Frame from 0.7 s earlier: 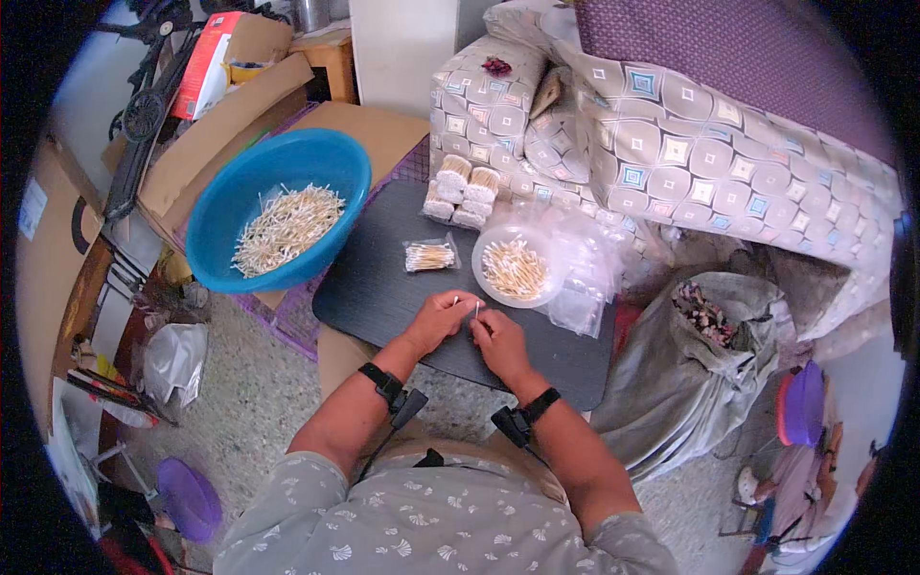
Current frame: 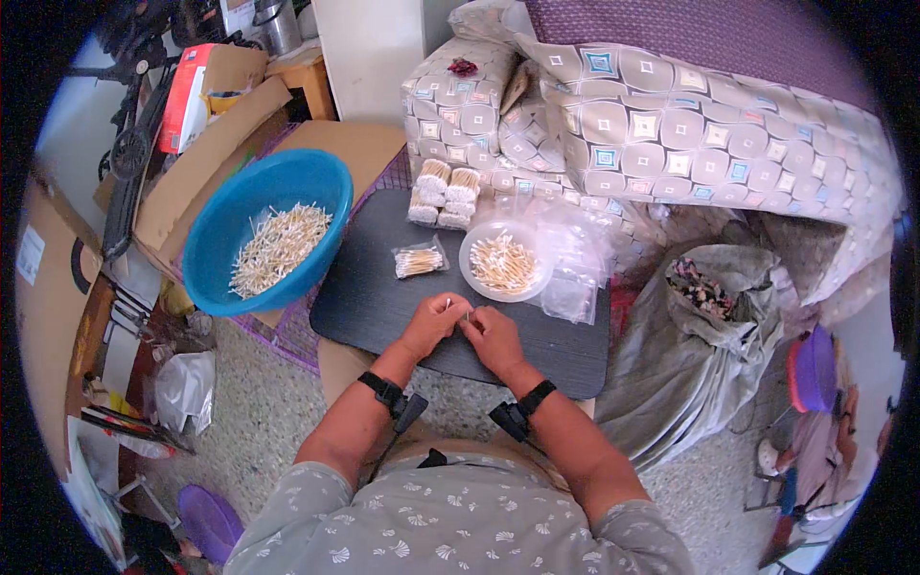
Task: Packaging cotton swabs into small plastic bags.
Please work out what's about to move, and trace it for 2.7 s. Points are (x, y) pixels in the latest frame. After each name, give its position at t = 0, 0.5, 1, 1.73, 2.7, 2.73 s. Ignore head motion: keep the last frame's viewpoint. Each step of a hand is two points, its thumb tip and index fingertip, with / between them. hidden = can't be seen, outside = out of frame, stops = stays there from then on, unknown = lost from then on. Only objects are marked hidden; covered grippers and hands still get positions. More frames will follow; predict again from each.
wooden cotton swab: (467, 316) (476, 311) (476, 308) (468, 310) (450, 305) (450, 304)
left hand: (467, 307)/(468, 310) (467, 310)/(466, 313) (464, 301)/(473, 303) (467, 310)/(474, 311) (449, 288)/(461, 301) (448, 288)/(460, 301)
right hand: (464, 324)/(474, 323) (482, 312)/(482, 315) (476, 317)/(474, 318) stops

